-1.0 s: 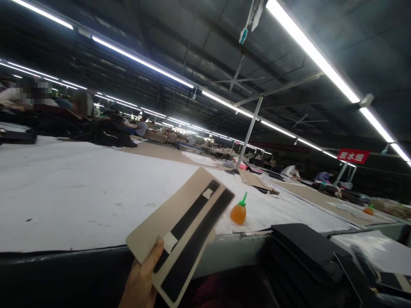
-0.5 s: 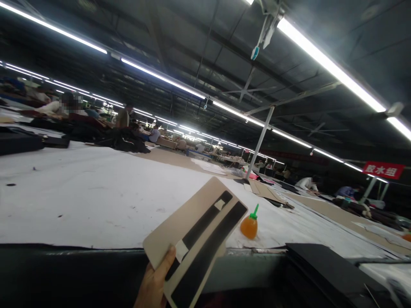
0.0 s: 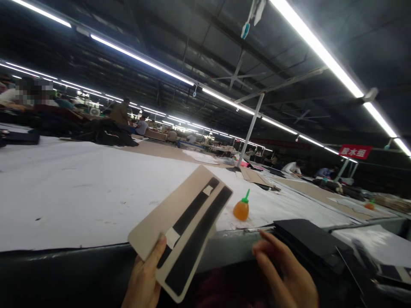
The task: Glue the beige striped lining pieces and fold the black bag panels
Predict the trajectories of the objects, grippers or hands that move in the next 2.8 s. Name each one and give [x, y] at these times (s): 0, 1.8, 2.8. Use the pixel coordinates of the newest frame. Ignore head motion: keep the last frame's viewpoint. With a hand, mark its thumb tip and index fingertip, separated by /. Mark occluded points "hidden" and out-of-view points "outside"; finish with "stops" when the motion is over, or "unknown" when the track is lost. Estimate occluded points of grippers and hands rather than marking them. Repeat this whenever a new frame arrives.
orange glue bottle with green nozzle: [241, 210] [294, 260] [260, 260]
black bag panel with beige striped lining: [183, 229] hidden outside

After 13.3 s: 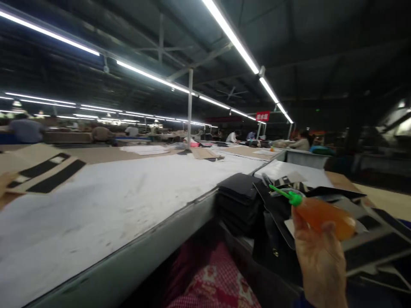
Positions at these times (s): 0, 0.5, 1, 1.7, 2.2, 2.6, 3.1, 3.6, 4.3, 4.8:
orange glue bottle with green nozzle: [321, 217] outside outside [371, 281] [348, 289] [383, 306] [347, 271] [310, 275] [313, 268] [315, 262]
black bag panel with beige striped lining: [369, 235] [369, 235] [369, 235] [367, 239] [396, 267] [353, 269] [306, 271] [289, 250] [282, 244] [277, 251]
right hand: [326, 216]/[326, 206] outside outside/[400, 289] [389, 283]/[362, 263] [377, 294]/[333, 270] outside/[366, 281] [361, 288]/[344, 243] [303, 278]/[318, 244] unknown

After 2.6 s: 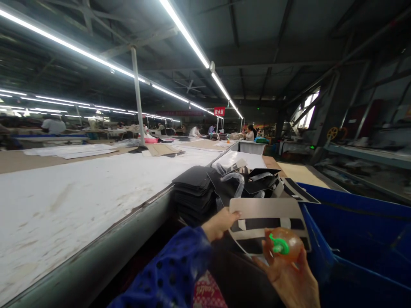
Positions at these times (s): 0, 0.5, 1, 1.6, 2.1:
orange glue bottle with green nozzle: [283, 246] [258, 233] [232, 249] [233, 242] [234, 237]
black bag panel with beige striped lining: [244, 240] [206, 258] [174, 250] [183, 239] [182, 247]
right hand: [300, 243]/[276, 232] [262, 245]/[260, 212] [224, 255]/[240, 219] unknown

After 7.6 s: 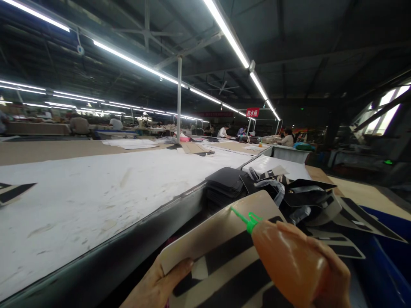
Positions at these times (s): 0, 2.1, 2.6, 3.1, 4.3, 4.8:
orange glue bottle with green nozzle: [288, 259] hidden [328, 249] [283, 230] [271, 246] [220, 256]
black bag panel with beige striped lining: [228, 257] [156, 162] [118, 169] [85, 175] stops
black bag panel with beige striped lining: hidden hidden [272, 199] [272, 199] [204, 266] [196, 278]
left hand: [184, 262]/[186, 258] [127, 161]/[131, 159] unknown

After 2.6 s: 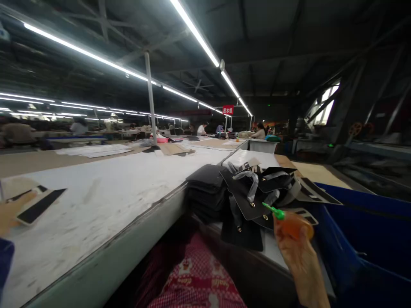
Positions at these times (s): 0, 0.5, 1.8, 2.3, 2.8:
orange glue bottle with green nozzle: [293, 225] [259, 216] [248, 233] [206, 253] [204, 256]
black bag panel with beige striped lining: [73, 183] [23, 197] stops
black bag panel with beige striped lining: [247, 193] [247, 193] [189, 268] [181, 283] [180, 285]
right hand: [304, 225]/[289, 218] [262, 215]/[254, 210] [255, 238]/[242, 221] [213, 247]/[208, 248] [210, 249]/[203, 251]

